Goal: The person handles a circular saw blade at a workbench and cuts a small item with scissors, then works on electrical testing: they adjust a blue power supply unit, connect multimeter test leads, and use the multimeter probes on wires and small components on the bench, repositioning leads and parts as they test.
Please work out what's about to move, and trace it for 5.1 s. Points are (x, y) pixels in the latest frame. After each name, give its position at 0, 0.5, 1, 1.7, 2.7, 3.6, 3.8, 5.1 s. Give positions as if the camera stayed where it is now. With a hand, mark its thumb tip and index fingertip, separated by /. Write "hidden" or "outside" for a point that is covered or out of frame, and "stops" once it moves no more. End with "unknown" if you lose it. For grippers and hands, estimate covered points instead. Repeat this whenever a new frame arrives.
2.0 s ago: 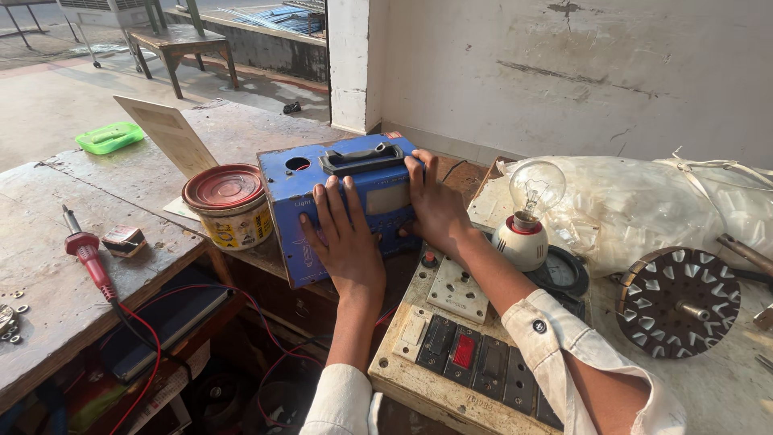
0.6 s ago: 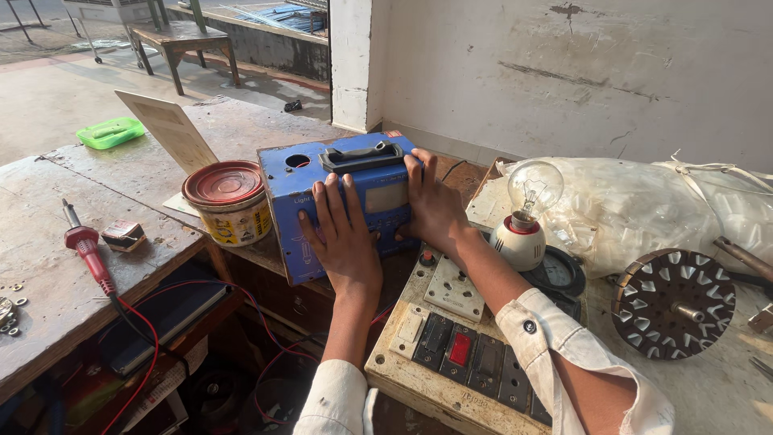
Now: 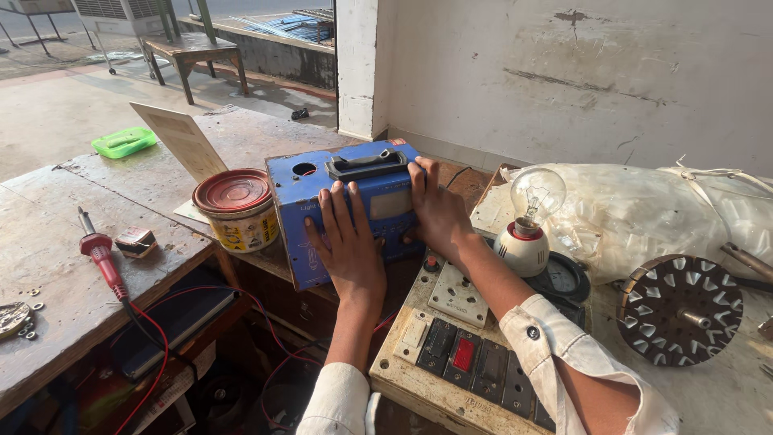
blue power supply unit: (350, 208) (350, 208) (354, 204) (359, 205) (311, 233) stops
left hand: (381, 241)/(350, 187) (382, 240)/(351, 187) (344, 228)/(351, 180) (320, 278)/(321, 249) outside outside outside outside

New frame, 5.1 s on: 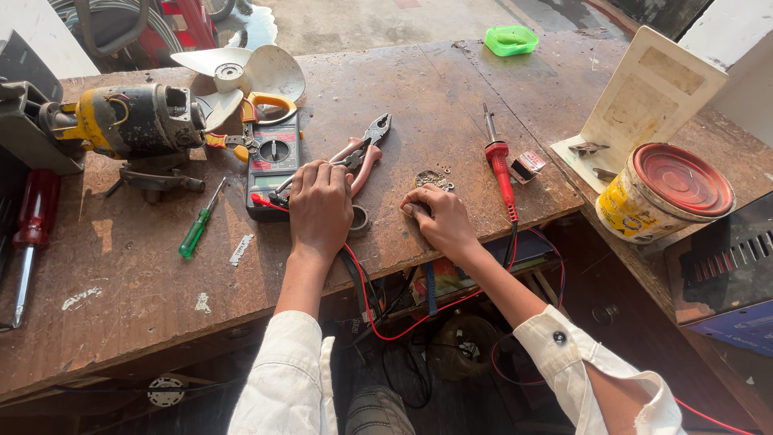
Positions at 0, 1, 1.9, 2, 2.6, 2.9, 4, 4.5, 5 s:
left hand: (348, 178)/(341, 173) (349, 190)/(342, 177) (367, 198)/(347, 179) (369, 197)/(347, 179) (367, 194)/(349, 184) (394, 227)/(379, 216) (399, 253)/(382, 243) (392, 246)/(381, 239) (390, 242)/(381, 238)
right hand: (407, 206)/(405, 203) (418, 204)/(411, 208) (414, 200)/(404, 192) (409, 205)/(404, 193) (434, 224)/(415, 190) (432, 228)/(427, 201) (526, 231)/(512, 237) (504, 257)/(505, 241) (511, 251)/(512, 237)

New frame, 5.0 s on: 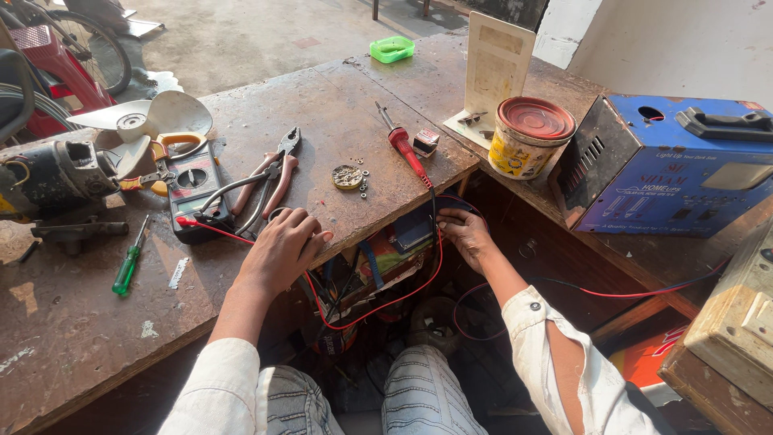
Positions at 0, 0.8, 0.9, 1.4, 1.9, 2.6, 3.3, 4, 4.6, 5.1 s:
red multimeter lead wire: (343, 326) (353, 306) (353, 308) (352, 315) (347, 309) (355, 314) (364, 304) (350, 338) (368, 318) (368, 318)
black multimeter lead with probe: (326, 300) (326, 300) (326, 300) (326, 300) (326, 300) (326, 300) (326, 300) (326, 300) (347, 294) (380, 277)
left hand: (324, 235)/(316, 234) (321, 224)/(313, 223) (309, 214)/(303, 212) (279, 178)/(274, 162) (285, 170)/(284, 163) (270, 164)/(281, 172) (271, 165)/(273, 160) (308, 229)/(272, 202) (310, 226)/(267, 208) (284, 221)/(263, 209)
right hand: (441, 222)/(440, 211) (467, 159)/(479, 148) (437, 144)/(445, 128) (302, 167)/(299, 161) (295, 178)/(291, 173) (293, 174)/(289, 179) (290, 175)/(287, 175) (307, 246)/(290, 234) (344, 339)/(342, 323) (380, 293)/(397, 296)

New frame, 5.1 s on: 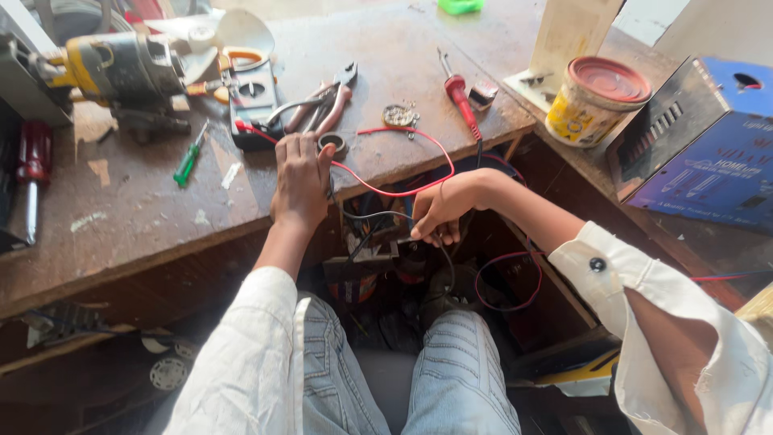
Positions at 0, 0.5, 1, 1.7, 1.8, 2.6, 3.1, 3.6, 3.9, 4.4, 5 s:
red multimeter lead wire: (399, 195) (369, 88) (370, 182) stops
black multimeter lead with probe: (413, 221) (377, 98) (346, 35) (306, 66) (299, 62) (319, 45) (319, 43) (320, 44) (317, 47) (346, 53) (346, 53)
left hand: (332, 147)/(313, 133) (302, 148)/(321, 152) (270, 93)/(293, 105) (279, 65)/(261, 56) (294, 58)/(255, 39) (298, 76)/(301, 68) (300, 76)/(301, 69) (303, 69)/(305, 68) (303, 70)/(301, 60) (339, 88)/(341, 77) (399, 168)/(398, 150)
right hand: (411, 234)/(427, 241) (407, 17)/(405, 13) (350, 49)/(339, 82) (327, 91)/(324, 96) (328, 81)/(326, 80) (316, 80)/(316, 73) (321, 73)/(317, 67) (327, 67)/(325, 65) (339, 52)/(346, 26) (364, 55)/(348, 65) (428, 100)/(435, 87)

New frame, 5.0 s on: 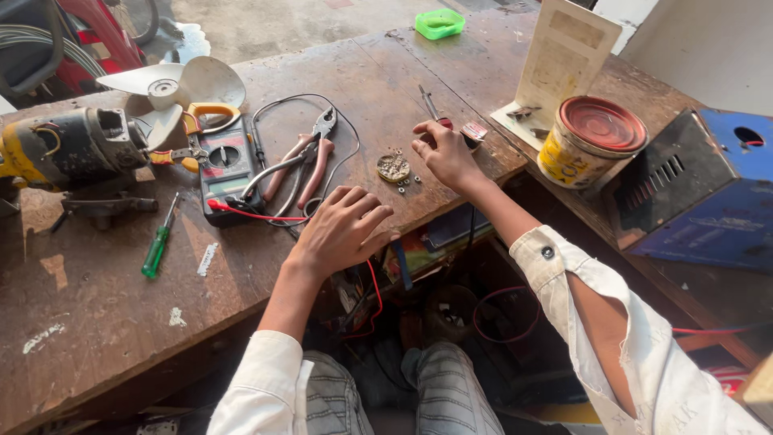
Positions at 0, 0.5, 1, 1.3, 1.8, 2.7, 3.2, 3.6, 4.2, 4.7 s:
red multimeter lead wire: (379, 302) (408, 257) (388, 146) (329, 133) (297, 223) (282, 279) (261, 281) (258, 287) (258, 280) (217, 276)
left hand: (391, 231)/(389, 211) (377, 247)/(374, 241) (331, 148)/(348, 168) (245, 142)/(277, 150) (234, 210)/(192, 183) (205, 184)/(190, 175) (203, 190)/(203, 195) (205, 195)/(203, 190) (157, 208)/(152, 201) outside
right hand: (414, 142)/(420, 127) (420, 197)/(432, 151) (439, 184)/(413, 202) (428, 224)/(428, 222) (419, 164)/(419, 166) (213, 185)/(219, 178) (208, 199)/(205, 189) (209, 197)/(202, 185) (205, 207)/(193, 196) (203, 205)/(200, 194)

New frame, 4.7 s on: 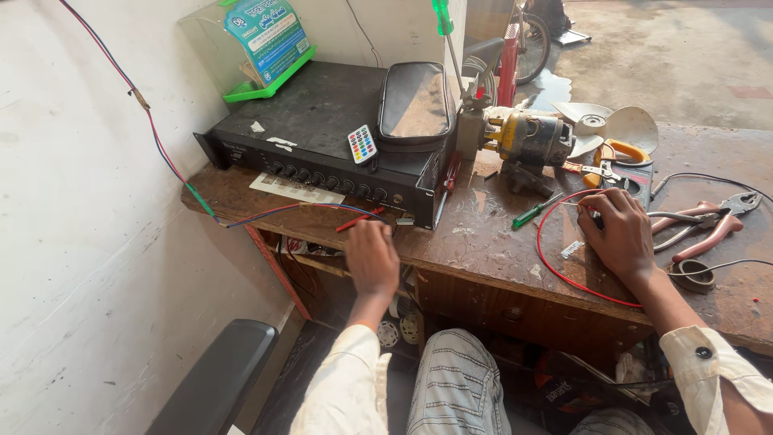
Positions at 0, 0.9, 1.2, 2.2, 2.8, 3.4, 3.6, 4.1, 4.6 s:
red multimeter lead wire: (546, 266) (542, 262) (538, 262) (615, 217) (614, 211) stops
red probe handle: (359, 219) (406, 243) (477, 226) (627, 129) stops
left hand: (390, 226)/(383, 229) (399, 249)/(403, 239) (466, 228)/(471, 220) (616, 130)/(623, 124) (615, 134)/(620, 129) (609, 132)/(611, 126) (612, 132)/(612, 125) stops
right hand: (581, 212)/(584, 204) (579, 210)/(583, 204) (582, 209)/(585, 202) (672, 166)/(671, 162) (659, 170)/(665, 171) (653, 173)/(661, 173) (651, 172)/(660, 172) (650, 172)/(659, 173) (651, 163)/(650, 153)

